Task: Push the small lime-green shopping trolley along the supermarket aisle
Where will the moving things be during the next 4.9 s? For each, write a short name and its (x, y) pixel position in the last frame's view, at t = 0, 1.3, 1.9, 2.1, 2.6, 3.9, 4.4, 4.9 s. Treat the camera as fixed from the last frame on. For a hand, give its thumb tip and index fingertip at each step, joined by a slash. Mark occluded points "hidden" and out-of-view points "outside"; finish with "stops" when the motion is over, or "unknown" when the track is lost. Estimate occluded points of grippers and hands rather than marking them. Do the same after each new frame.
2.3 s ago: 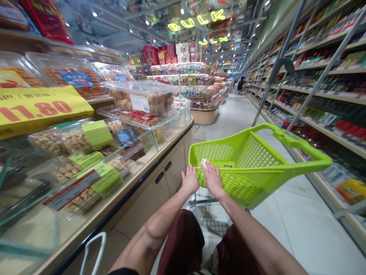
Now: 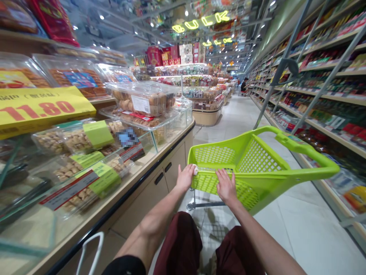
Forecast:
small lime-green shopping trolley: (249, 170) (249, 169) (250, 169) (249, 168) (247, 166) (248, 164) (239, 159) (232, 156)
crumpled white wipe: (195, 170) (197, 171) (202, 171) (198, 171) (221, 172) (199, 171) (206, 179) (217, 181)
left hand: (193, 173)/(198, 167) (194, 173)/(199, 168) (199, 174)/(204, 168) (195, 173)/(200, 168) (216, 175)/(222, 169) (195, 174)/(200, 169) (202, 182)/(209, 177) (212, 184)/(218, 180)
right hand: (221, 183)/(215, 172) (221, 183)/(216, 172) (222, 183)/(216, 172) (230, 181)/(225, 171) (235, 181)/(231, 170) (236, 181)/(230, 169) (230, 176)/(228, 168) (232, 178)/(229, 171)

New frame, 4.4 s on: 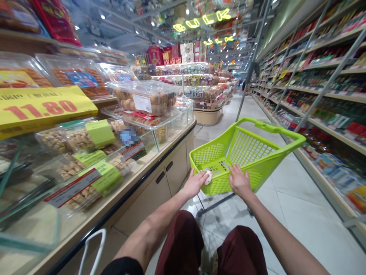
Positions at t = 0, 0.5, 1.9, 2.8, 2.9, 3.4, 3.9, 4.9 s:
small lime-green shopping trolley: (240, 157) (233, 154) (232, 154) (229, 154) stops
crumpled white wipe: (208, 178) (218, 180) (209, 172) (218, 178) (210, 172) (209, 172) (218, 177) (207, 170)
left hand: (204, 181)/(210, 175) (213, 183)/(220, 178) (208, 175)/(212, 171) (214, 179)/(219, 175) (207, 175)/(212, 171) (206, 174)/(210, 169) (213, 177)/(218, 173) (204, 172)/(209, 168)
right hand: (232, 175)/(229, 167) (234, 177)/(231, 170) (234, 179)/(239, 171) (240, 179)/(242, 171) (240, 179)/(242, 170) (240, 177)/(241, 169) (240, 177)/(241, 168) (239, 180)/(238, 173)

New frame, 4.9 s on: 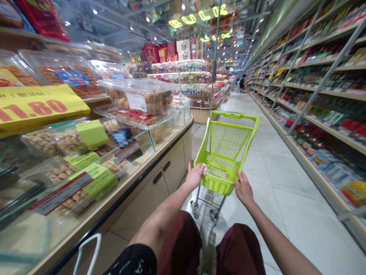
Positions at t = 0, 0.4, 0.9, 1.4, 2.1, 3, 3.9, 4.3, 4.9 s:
crumpled white wipe: (204, 170) (229, 182) (233, 185) (211, 172) (216, 177) (219, 178) (211, 174) (220, 182) (212, 174)
left hand: (202, 172)/(207, 168) (225, 182)/(229, 178) (227, 183)/(232, 178) (208, 176)/(213, 171) (213, 179)/(218, 173) (216, 181)/(221, 176) (213, 178)/(213, 174) (218, 202)/(219, 185) unknown
right hand: (236, 179)/(236, 172) (237, 178)/(237, 170) (240, 178)/(239, 171) (239, 179)/(237, 173) (235, 180)/(235, 174) (232, 179)/(232, 173) (216, 179)/(215, 171) (224, 187)/(226, 177) (219, 187)/(213, 176)

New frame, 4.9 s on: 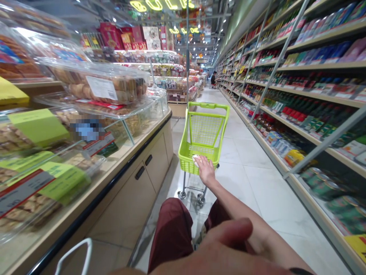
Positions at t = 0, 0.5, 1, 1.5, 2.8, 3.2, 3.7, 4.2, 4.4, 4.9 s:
crumpled white wipe: (196, 158) (206, 159) (210, 158) (200, 159) (187, 167) (189, 172) (183, 173) (181, 171) (185, 157) (191, 169)
right hand: (203, 168)/(197, 159) (211, 166)/(208, 158) (214, 166)/(211, 157) (206, 168)/(198, 159) (190, 177)/(188, 166) (188, 188)/(185, 175) (185, 188)/(181, 174) (184, 180)/(178, 173) (187, 170)/(180, 166) (194, 179)/(188, 174)

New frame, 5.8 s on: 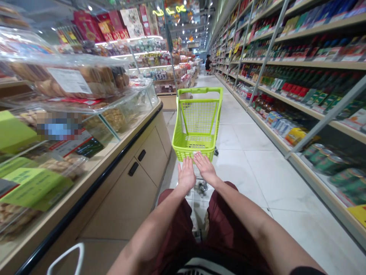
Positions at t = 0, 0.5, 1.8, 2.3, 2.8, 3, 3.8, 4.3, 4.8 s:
crumpled white wipe: (197, 155) (204, 149) (200, 160) (188, 158) (180, 156) (184, 163) (182, 147) (180, 153) (187, 151)
right hand: (200, 165)/(193, 159) (209, 163)/(201, 155) (203, 169)/(197, 163) (191, 167)/(186, 162) (185, 165)/(179, 160) (188, 170)/(182, 164) (185, 159)/(179, 154) (185, 163)/(179, 159) (192, 162)/(185, 158)

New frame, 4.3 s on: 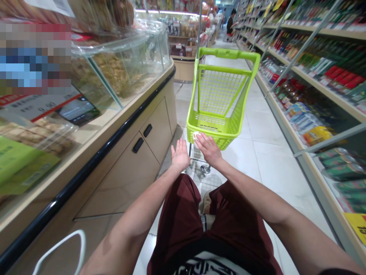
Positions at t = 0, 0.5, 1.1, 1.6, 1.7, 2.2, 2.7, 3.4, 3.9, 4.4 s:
crumpled white wipe: (197, 136) (207, 136) (219, 147) (218, 127) (216, 131) (238, 131) (237, 128) (238, 126) (225, 122) (212, 122)
left hand: (188, 157)/(186, 141) (197, 157)/(195, 141) (205, 156)/(207, 138) (198, 145)/(199, 127) (198, 145)/(200, 128) (201, 143)/(202, 126) (199, 144)/(202, 125) (197, 146)/(201, 127) stops
right hand: (201, 149)/(194, 143) (211, 151)/(204, 144) (223, 156)/(215, 149) (224, 142)/(217, 131) (223, 141)/(216, 131) (243, 136)/(238, 127) (240, 137)/(233, 127) (242, 135)/(239, 123) (226, 134)/(220, 126) (215, 135)/(207, 127)

